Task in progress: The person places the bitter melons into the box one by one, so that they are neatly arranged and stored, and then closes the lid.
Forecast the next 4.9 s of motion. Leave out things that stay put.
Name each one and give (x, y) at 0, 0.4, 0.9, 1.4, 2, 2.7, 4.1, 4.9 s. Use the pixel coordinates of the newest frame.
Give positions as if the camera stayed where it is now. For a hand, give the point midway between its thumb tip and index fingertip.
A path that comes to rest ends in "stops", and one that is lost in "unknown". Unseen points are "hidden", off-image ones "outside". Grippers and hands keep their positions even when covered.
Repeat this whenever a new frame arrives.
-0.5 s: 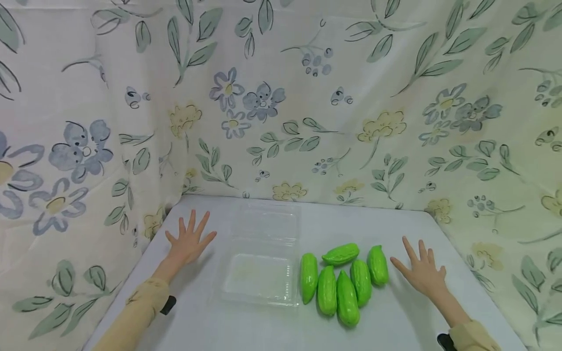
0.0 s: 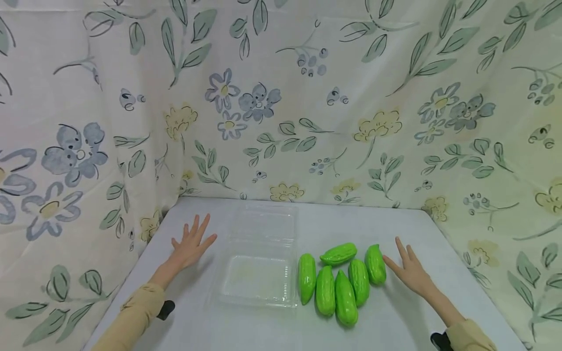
left hand: (209, 226) (215, 227) (221, 232) (229, 235) (234, 240) stops
right hand: (393, 249) (392, 249) (390, 251) (386, 253) (384, 257) (380, 258) (379, 261) (380, 264)

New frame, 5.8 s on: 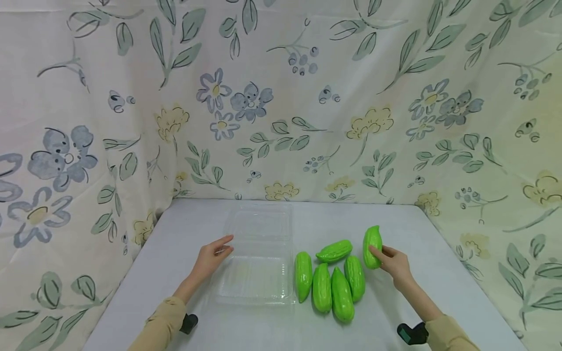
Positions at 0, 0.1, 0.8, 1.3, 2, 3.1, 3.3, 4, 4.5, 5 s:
green bitter melon: (372, 248) (372, 247) (362, 243) (351, 241) (331, 240) (293, 249) (285, 251) (268, 253) (258, 258) (247, 268)
right hand: (377, 248) (376, 248) (367, 245) (355, 242) (336, 240) (296, 250) (288, 252) (269, 254) (258, 260) (246, 269)

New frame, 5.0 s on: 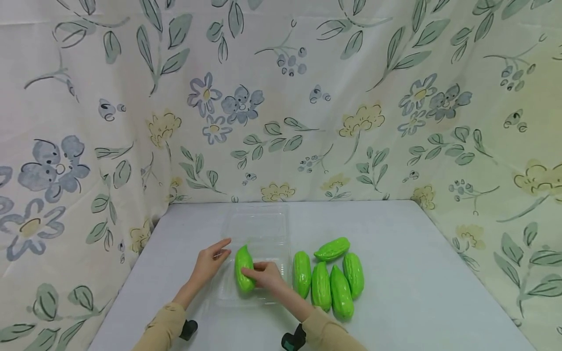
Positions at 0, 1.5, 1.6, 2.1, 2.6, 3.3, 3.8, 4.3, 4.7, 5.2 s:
green bitter melon: (244, 270) (227, 278) stops
right hand: (243, 271) (231, 281) (232, 281) (231, 282) (232, 281) (231, 281) (235, 280) (241, 276) (249, 266) (265, 260)

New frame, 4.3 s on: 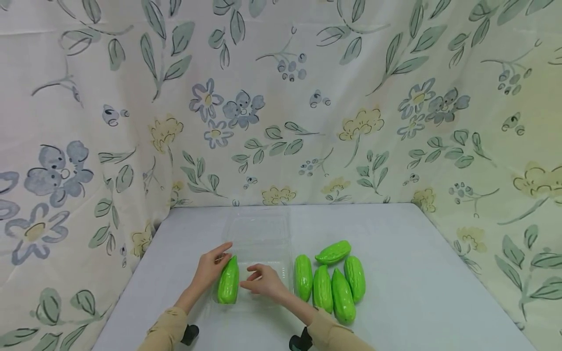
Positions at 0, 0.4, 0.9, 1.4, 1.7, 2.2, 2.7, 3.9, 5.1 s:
right hand: (242, 280) (251, 269) (266, 263) (293, 257) (310, 259) (338, 255) (354, 253) (351, 264) (351, 265)

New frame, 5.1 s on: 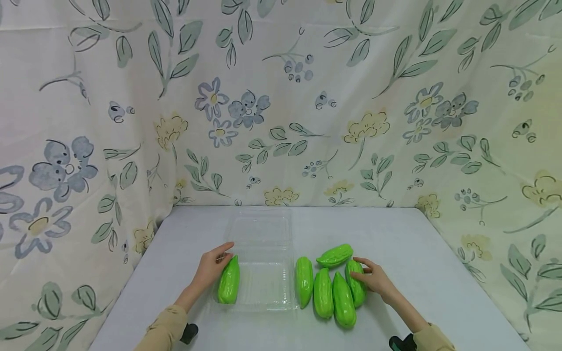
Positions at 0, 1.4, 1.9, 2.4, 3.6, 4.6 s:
green bitter melon: (356, 283) (359, 281) (359, 277) (360, 275) (341, 270) (321, 274)
right hand: (353, 269) (361, 266) (363, 262) (363, 260) (344, 253) (322, 256)

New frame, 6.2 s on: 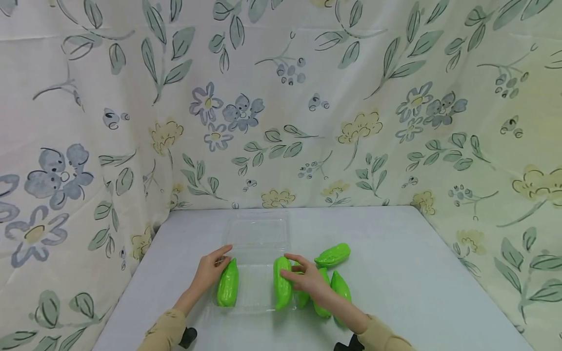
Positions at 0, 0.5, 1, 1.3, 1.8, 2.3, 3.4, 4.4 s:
green bitter melon: (283, 283) (277, 281) (269, 279) (266, 279) (262, 280) (259, 281) (251, 284) (247, 283)
right hand: (281, 265) (276, 263) (269, 263) (267, 264) (264, 264) (258, 266) (249, 269) (246, 268)

